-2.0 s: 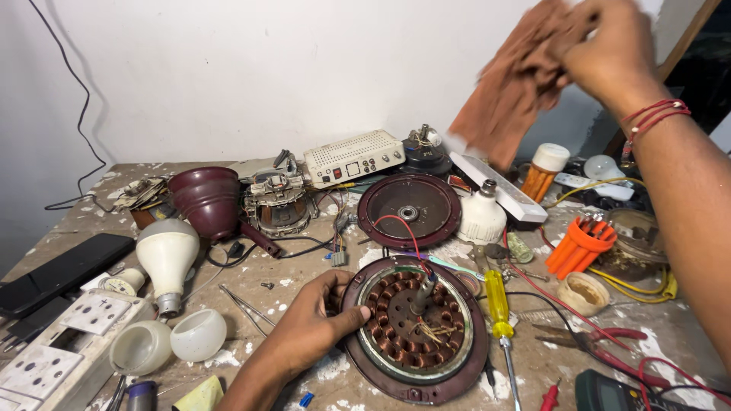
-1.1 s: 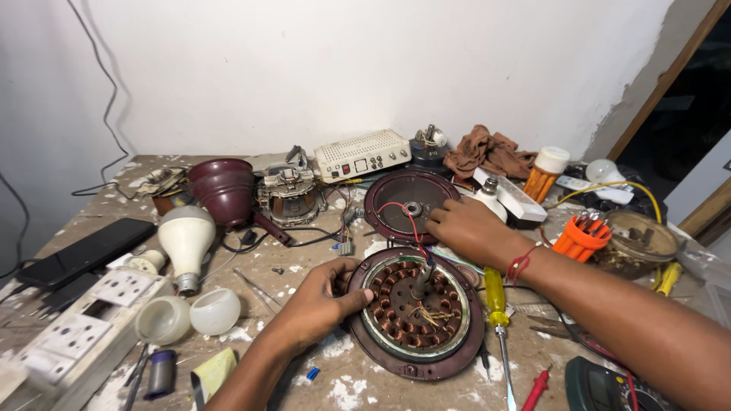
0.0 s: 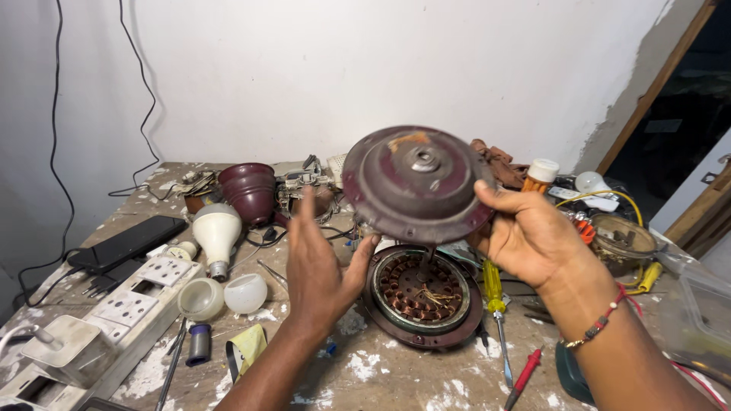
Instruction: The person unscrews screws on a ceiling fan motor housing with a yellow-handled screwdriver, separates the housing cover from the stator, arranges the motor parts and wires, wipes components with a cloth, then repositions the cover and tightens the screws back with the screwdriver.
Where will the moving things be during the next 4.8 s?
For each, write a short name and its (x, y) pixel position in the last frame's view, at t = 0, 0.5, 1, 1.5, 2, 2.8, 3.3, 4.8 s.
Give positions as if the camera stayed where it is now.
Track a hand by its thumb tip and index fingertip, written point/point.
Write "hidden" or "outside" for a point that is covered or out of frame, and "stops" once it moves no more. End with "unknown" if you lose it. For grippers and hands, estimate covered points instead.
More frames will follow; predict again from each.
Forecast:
maroon round motor housing cover: (418, 183) (345, 194) (329, 208) (362, 225) (360, 222) (366, 224) (376, 224) (392, 226)
red and black motor lead wires: (423, 220) (423, 220) (398, 202) (387, 221) (385, 217) (375, 229) (387, 227) (411, 239)
left hand: (369, 234)/(310, 184) (318, 218)/(309, 189) (269, 199)/(295, 204) (291, 208)/(325, 216) (292, 206)/(323, 221) (304, 211)/(324, 230) (329, 215)/(339, 228) (372, 242)/(358, 212)
right hand: (484, 185)/(469, 171) (447, 172)/(426, 185) (410, 228)/(407, 208) (403, 233)/(397, 216) (396, 234)/(391, 215) (399, 248)/(381, 227) (399, 235)/(397, 226) (427, 226)/(420, 212)

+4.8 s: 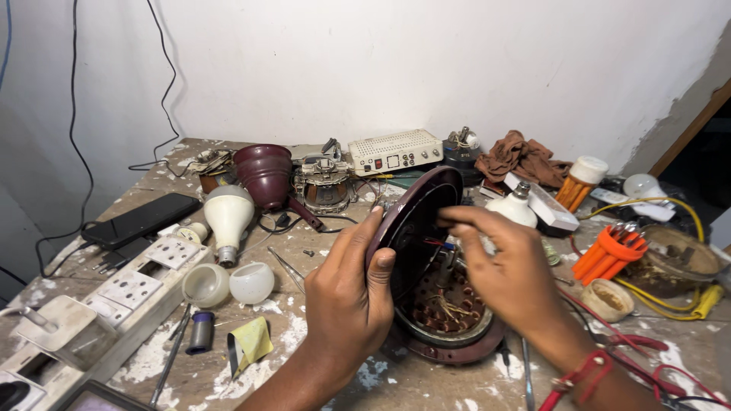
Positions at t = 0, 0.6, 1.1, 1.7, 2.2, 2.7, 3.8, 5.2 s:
maroon round motor housing cover: (413, 232) (427, 232) (426, 233) (375, 218) (381, 222) (378, 221) (393, 226) (416, 240)
red and black motor lead wires: (434, 241) (439, 245) (438, 251) (423, 225) (408, 219) (393, 231) (411, 229) (419, 242)
left hand: (390, 244)/(377, 207) (404, 268)/(386, 221) (401, 268)/(379, 222) (315, 222)/(325, 256) (321, 219)/(340, 245) (311, 210)/(340, 224) (341, 225)/(353, 213) (385, 261)/(373, 219)
right hand: (454, 228)/(447, 210) (447, 256)/(454, 248) (438, 257)/(441, 246) (434, 244)/(442, 219) (408, 225)/(410, 215) (404, 240)/(403, 232) (421, 232)/(423, 229) (436, 253)/(434, 242)

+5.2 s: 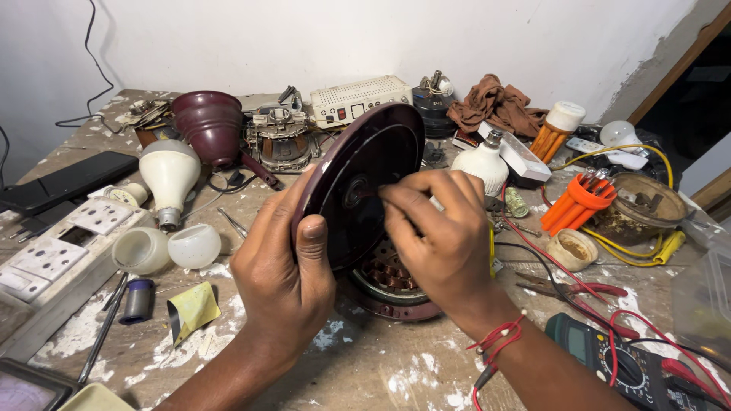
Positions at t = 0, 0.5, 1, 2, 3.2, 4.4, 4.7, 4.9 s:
maroon round motor housing cover: (359, 188) (360, 188) (368, 190) (370, 195) (428, 207) (400, 199) (424, 216) (424, 215)
red and black motor lead wires: (371, 193) hidden hidden hidden (366, 179) (364, 167) (367, 176) (370, 174)
left hand: (321, 212)/(312, 166) (321, 217)/(312, 168) (339, 225)/(314, 173) (331, 234)/(316, 186) (378, 257)/(394, 216) (375, 257)/(352, 197) (386, 263)/(381, 213) (392, 264)/(392, 211)
right hand: (390, 204)/(387, 192) (389, 211)/(376, 193) (389, 209)/(389, 187) (374, 214)/(382, 200) (396, 243)/(450, 190) (397, 204)/(410, 200) (392, 225)/(420, 197) (403, 226)/(431, 199)

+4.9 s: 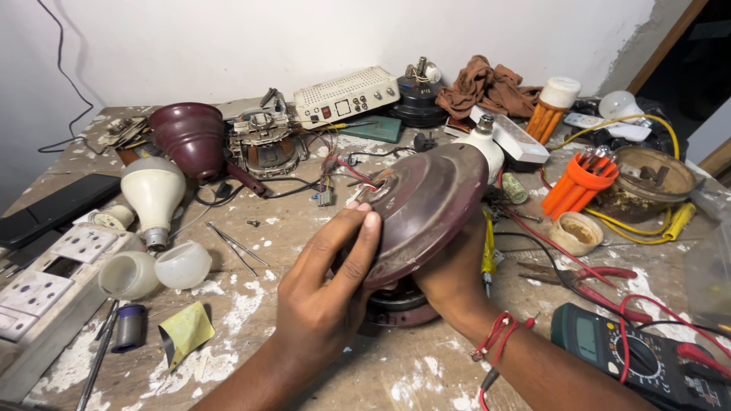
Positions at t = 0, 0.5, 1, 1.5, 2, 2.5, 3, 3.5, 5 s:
maroon round motor housing cover: (413, 213) (408, 208) (395, 217) (378, 218) (378, 219) (388, 218) (398, 227) (398, 229) (400, 248)
red and black motor lead wires: (356, 174) (361, 168) (361, 168) (361, 168) (356, 171) (379, 174) (371, 176) (366, 183) (366, 183)
left hand: (386, 267)/(378, 213) (372, 261)/(372, 206) (355, 262)/(380, 222) (354, 291)/(334, 179) (358, 202)/(350, 186) (376, 192)/(384, 181) (381, 208)/(382, 193) (373, 221)/(371, 187) (371, 340)/(353, 200)
right hand: (397, 224)/(423, 193) (483, 202)/(471, 201) (458, 180)/(453, 177) (448, 184)/(449, 166) (455, 181)/(458, 162) (461, 190)/(462, 173) (458, 208)/(459, 180) (462, 213)/(456, 191) (411, 301)/(418, 217)

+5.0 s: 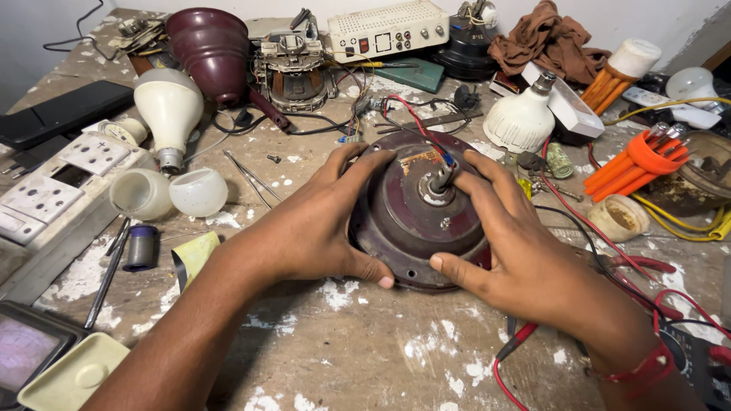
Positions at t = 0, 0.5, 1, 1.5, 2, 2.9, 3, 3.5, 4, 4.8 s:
maroon round motor housing cover: (428, 207) (428, 204) (423, 209) (423, 209) (424, 209) (432, 214) (430, 212) (407, 211) stops
metal tweezers: (251, 178) (251, 178) (251, 178) (251, 178) (251, 178) (251, 178) (251, 178) (251, 178) (251, 178) (273, 135)
left hand: (388, 296)/(388, 147) (381, 301)/(394, 152) (386, 294)/(389, 156) (383, 295)/(390, 158) (382, 308)/(387, 164) (383, 288)/(374, 152) (381, 289)/(367, 148) (362, 194)/(334, 130) (82, 71)/(113, 90) (142, 86)/(147, 92)
right hand: (436, 263)/(456, 176) (434, 276)/(463, 185) (434, 274)/(458, 185) (435, 281)/(458, 196) (435, 294)/(458, 211) (500, 202)/(512, 147) (537, 185)/(543, 147) (540, 194)/(539, 173) (468, 180)/(473, 171) (267, 141)/(280, 145)

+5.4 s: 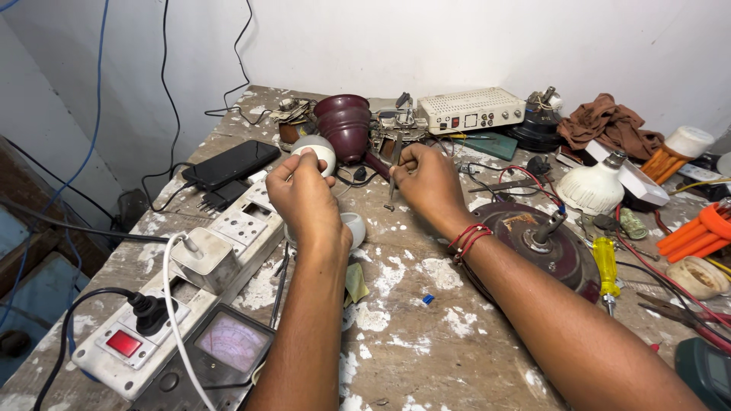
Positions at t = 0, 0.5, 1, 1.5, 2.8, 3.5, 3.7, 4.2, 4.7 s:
metal tweezers: (394, 174) (397, 177) (483, 181) (533, 169) (546, 142) hidden hidden hidden (414, 212)
small metal screw: (389, 208) (390, 215) (446, 220) (489, 202) (399, 153) (373, 146) (375, 143) (437, 166) (521, 262)
left hand: (309, 153)/(302, 155) (330, 149)/(324, 143) (426, 193)/(445, 164) (498, 238)/(492, 162) (381, 158)/(388, 152) (367, 153)/(373, 149) (371, 151)/(378, 148) (432, 168)/(431, 160) (507, 267)/(506, 260)
right hand: (394, 170)/(399, 167) (397, 178)/(402, 179) (497, 168)/(493, 175) (556, 158)/(553, 172) (532, 154)/(531, 138) (380, 208)/(382, 197) (381, 205)/(385, 203) (463, 222)/(459, 206) (532, 274)/(525, 260)

